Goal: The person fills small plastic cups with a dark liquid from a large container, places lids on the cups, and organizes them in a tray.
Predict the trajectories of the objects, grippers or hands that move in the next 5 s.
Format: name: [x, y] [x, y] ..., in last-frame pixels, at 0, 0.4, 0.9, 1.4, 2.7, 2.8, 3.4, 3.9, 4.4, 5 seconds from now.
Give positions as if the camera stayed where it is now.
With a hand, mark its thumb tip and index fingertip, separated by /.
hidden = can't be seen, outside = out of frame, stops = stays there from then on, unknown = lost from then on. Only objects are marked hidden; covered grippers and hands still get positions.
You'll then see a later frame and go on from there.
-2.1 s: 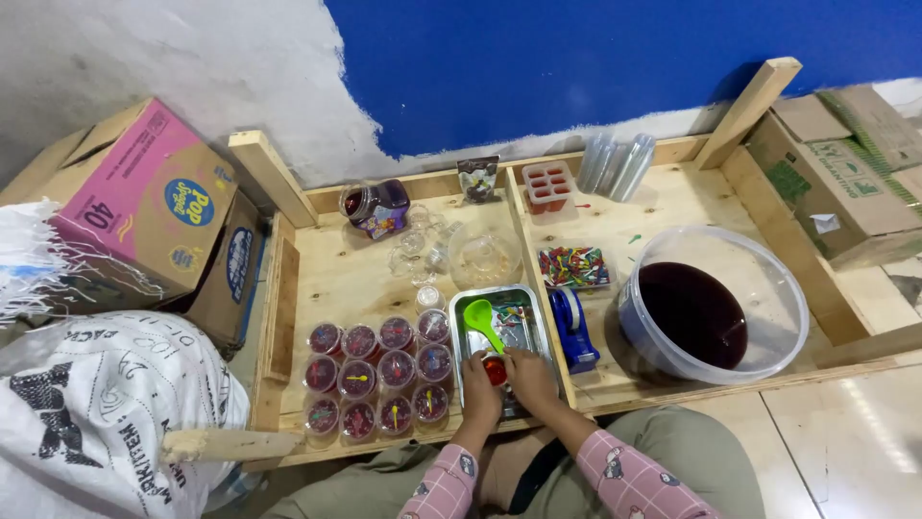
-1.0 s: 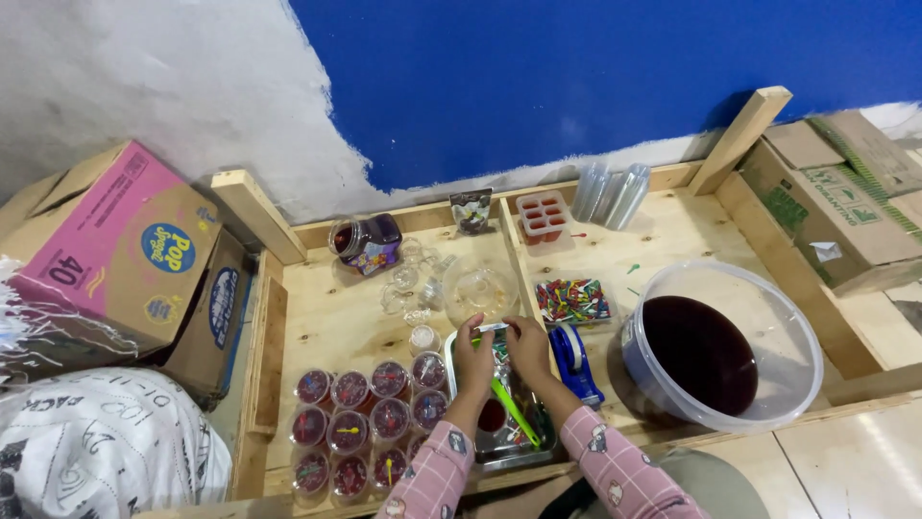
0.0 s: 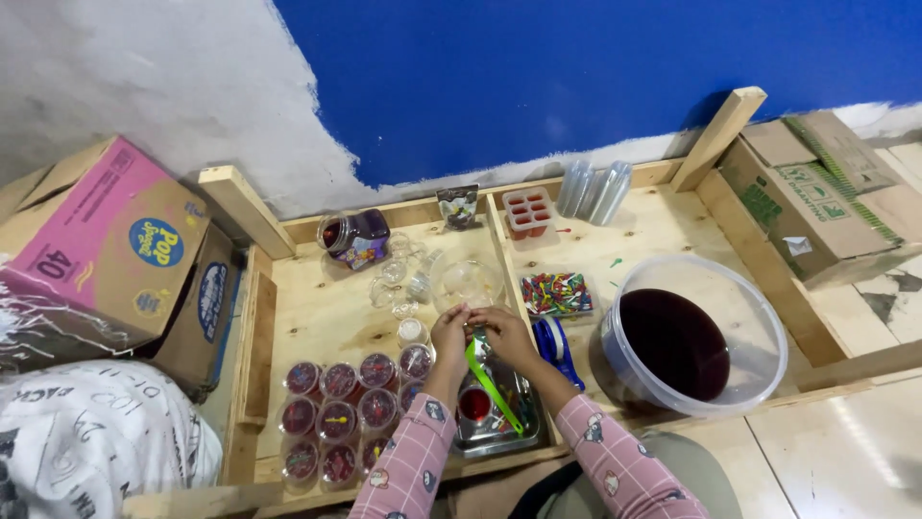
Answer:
small plastic cup of dark red liquid: [474, 404] [474, 404] [478, 413] [477, 413] [487, 393] [489, 391] [504, 404] [506, 406] [505, 409] [501, 421]
clear round plastic lid: [470, 311] [475, 394] [477, 411] [476, 410] [487, 393] [489, 391] [506, 406] [508, 409] [506, 412] [502, 423]
left hand: [466, 307]/[462, 306] [466, 396]/[461, 391] [483, 434]/[457, 412] [485, 430]/[458, 410] [477, 405]/[467, 395] [476, 401]/[467, 391] [488, 408]/[482, 391] [491, 408]/[486, 395] [491, 411]/[489, 397] [493, 390]/[492, 406]
right hand: [484, 324]/[469, 316] [488, 393]/[491, 377] [486, 404]/[488, 388] [483, 401]/[486, 393] [499, 387]/[509, 390] [502, 387]/[513, 389] [521, 383]/[519, 390] [521, 380]/[513, 396] [518, 383]/[515, 391] [501, 397]/[500, 403]

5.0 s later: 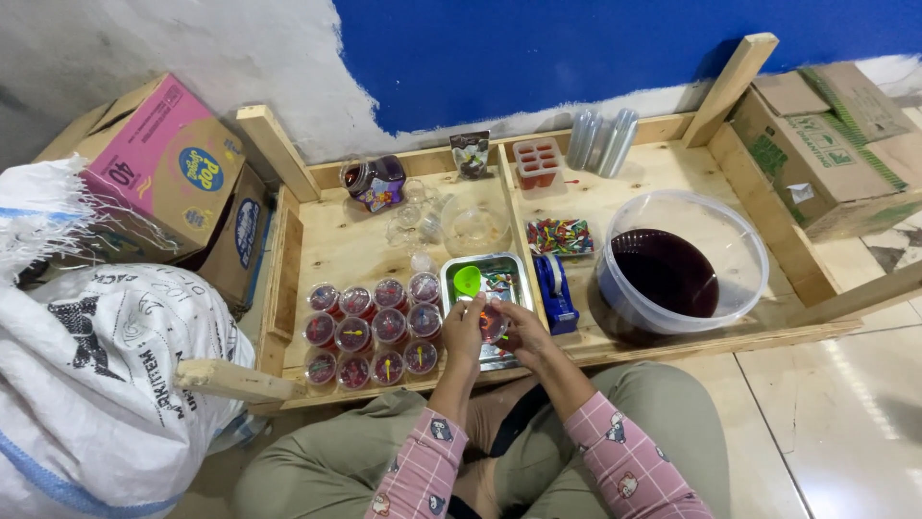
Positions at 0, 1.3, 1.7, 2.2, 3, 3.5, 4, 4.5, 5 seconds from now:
small plastic cup of dark red liquid: [493, 324] [486, 330] [479, 327] [479, 324] [476, 315] [483, 325] [487, 326] [472, 319] [472, 319]
clear round plastic lid: [493, 323] [486, 328] [479, 324] [479, 321] [476, 313] [483, 324] [487, 325] [472, 316] [472, 316]
left hand: [486, 294]/[485, 310] [481, 303]/[481, 319] [468, 298]/[471, 313] [468, 294]/[470, 314] [458, 289]/[468, 287] [474, 288]/[475, 307] [478, 294]/[475, 310] [456, 288]/[462, 305] [453, 289]/[460, 310]

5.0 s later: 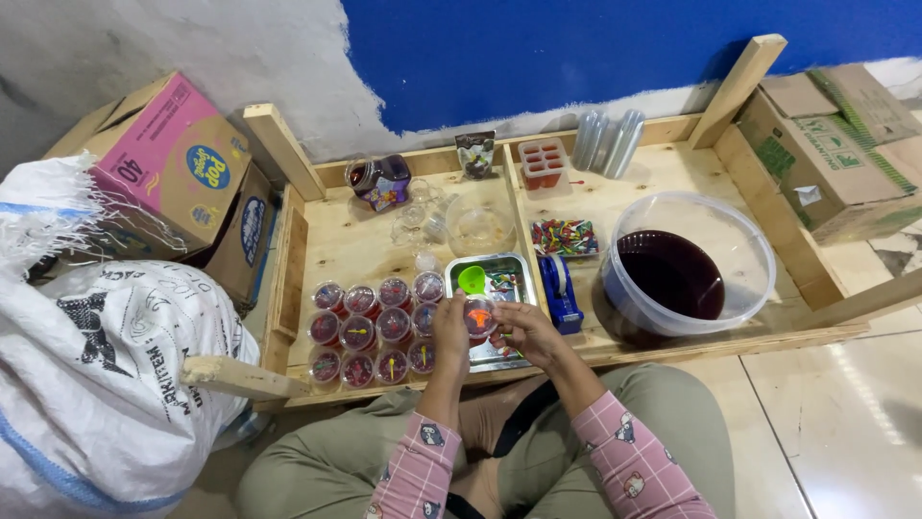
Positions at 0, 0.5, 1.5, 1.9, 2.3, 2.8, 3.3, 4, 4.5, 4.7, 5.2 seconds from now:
small plastic cup of dark red liquid: [478, 319] [487, 299] [491, 314] [491, 319] [482, 319] [479, 328] stops
clear round plastic lid: [478, 316] [487, 297] [491, 313] [491, 316] [481, 316] [479, 325] stops
left hand: [460, 289]/[467, 309] [467, 295]/[470, 285] [478, 308]/[477, 291] [480, 312]/[477, 296] [464, 321]/[460, 314] [465, 337]/[460, 324] [470, 338]/[458, 321] [500, 357]/[498, 354] stops
right hand: [496, 312]/[487, 307] [506, 298]/[500, 296] [505, 287]/[497, 305] [503, 291]/[498, 307] [491, 298]/[492, 311] [486, 312]/[485, 312] [482, 337]/[488, 311] [506, 351]/[508, 349] [511, 344]/[511, 346] stops

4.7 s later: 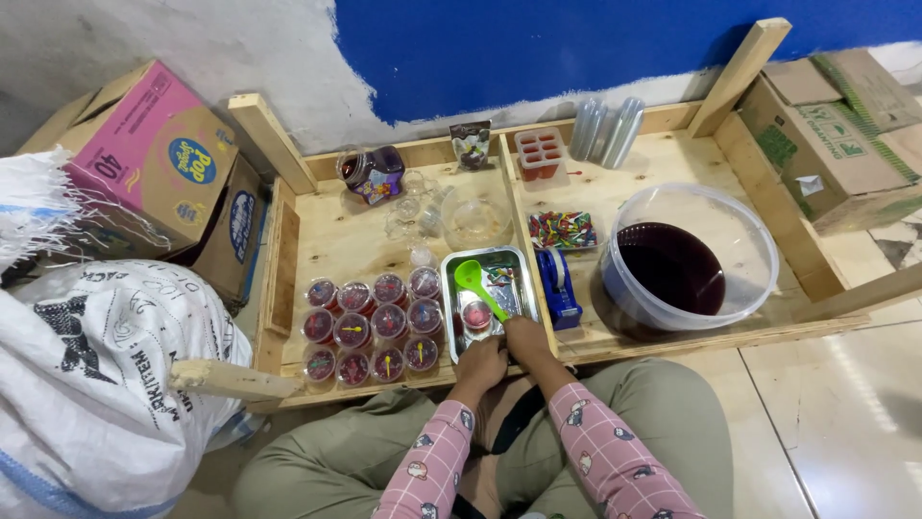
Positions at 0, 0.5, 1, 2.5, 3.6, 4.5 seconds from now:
tiny pale plastic spoon: hidden hidden [495, 331] [483, 313] stops
left hand: [507, 351]/[501, 345] [503, 352]/[503, 344] [491, 345]/[495, 332] [480, 346]/[467, 314] [483, 347]/[474, 317] [486, 347]/[475, 315]
right hand: [512, 332]/[511, 336] [513, 334]/[513, 337] [503, 322]/[507, 323] [489, 307]/[492, 313] [482, 317]/[487, 318] [493, 312]/[494, 317]

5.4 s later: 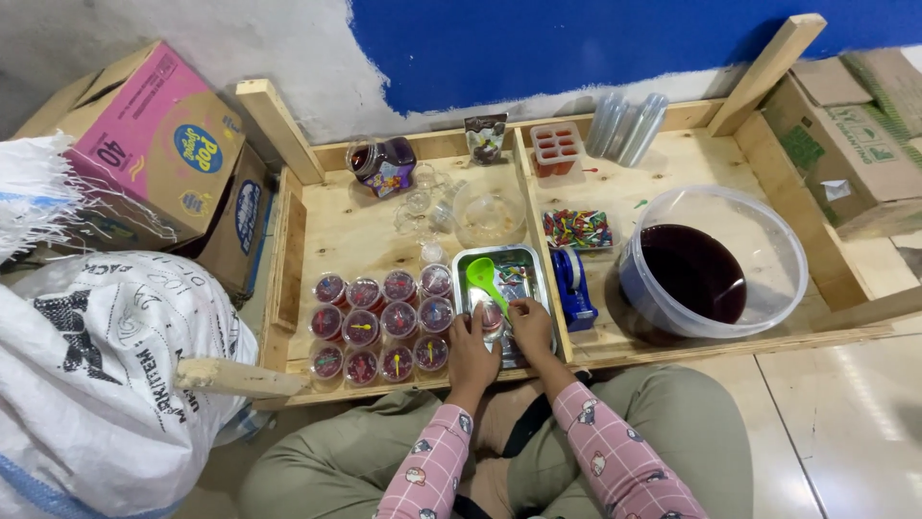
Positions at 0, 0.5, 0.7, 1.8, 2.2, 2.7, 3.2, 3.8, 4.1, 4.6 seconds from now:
strip of clear tape: hidden hidden hidden [587, 303] [591, 308] [592, 314] [593, 312] [595, 312] [596, 313] [549, 310]
left hand: [499, 344]/[479, 306] [507, 334]/[500, 309] [547, 318]/[543, 298] [582, 296]/[581, 297] [581, 300]/[578, 307] [586, 304]/[581, 310] [588, 304]/[583, 309] [591, 306]/[585, 308] [592, 307]/[588, 309] [553, 314]/[545, 304]
right hand: [509, 311]/[510, 307] [583, 299]/[584, 293] [605, 315]/[602, 309] [589, 300]/[596, 303] [590, 307]/[601, 307] [591, 319]/[599, 324] [592, 317]/[601, 317] [595, 315]/[608, 319] [595, 321]/[606, 324] [556, 313]/[556, 314]

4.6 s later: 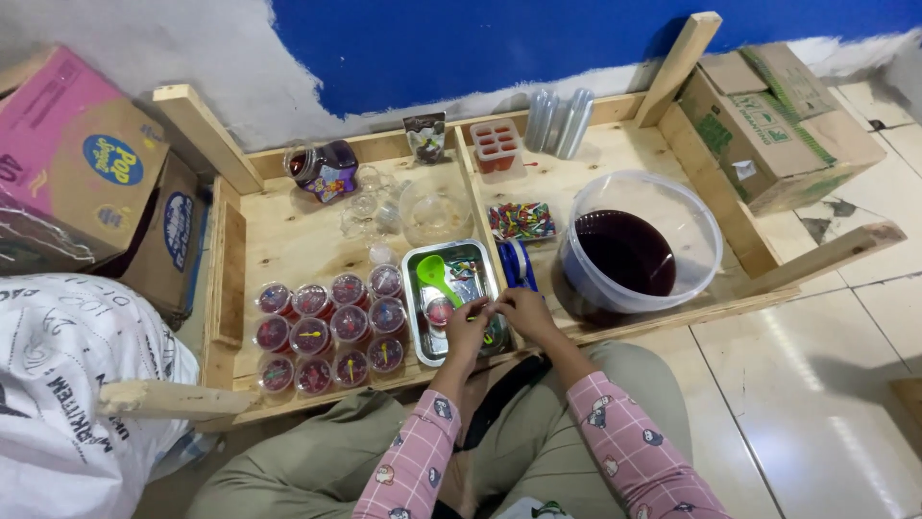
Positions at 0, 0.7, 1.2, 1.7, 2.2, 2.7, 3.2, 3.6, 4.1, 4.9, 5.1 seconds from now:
small plastic cup of dark red liquid: [439, 313] [439, 313] [439, 313] [439, 313] [439, 313] [439, 313] [444, 308] [424, 311] [383, 346] stops
clear round plastic lid: [439, 310] [439, 310] [439, 310] [439, 310] [439, 310] [439, 310] [443, 305] [424, 308] [382, 343] stops
tiny pale plastic spoon: [439, 310] hidden hidden hidden hidden hidden [443, 305] [424, 308] [381, 343] stops
strip of clear tape: [490, 306] [444, 306] [443, 303] [439, 303] [437, 304] [438, 305] [443, 305] [424, 308] [382, 343] stops
left hand: [494, 309]/[486, 299] [443, 307]/[440, 306] [435, 301]/[436, 304] [437, 313]/[430, 305] [445, 323]/[439, 305] [445, 324]/[437, 305] [446, 321]/[438, 302] [422, 322]/[407, 299] [369, 353]/[362, 339] stops
right hand: [497, 307]/[497, 308] [450, 310]/[451, 305] [449, 308]/[449, 308] [449, 303]/[450, 308] [444, 304]/[451, 309] [443, 303]/[461, 298] [448, 303]/[456, 300] [438, 300]/[440, 297] [398, 337]/[400, 334] [392, 348]/[394, 333] [392, 348]/[393, 333]

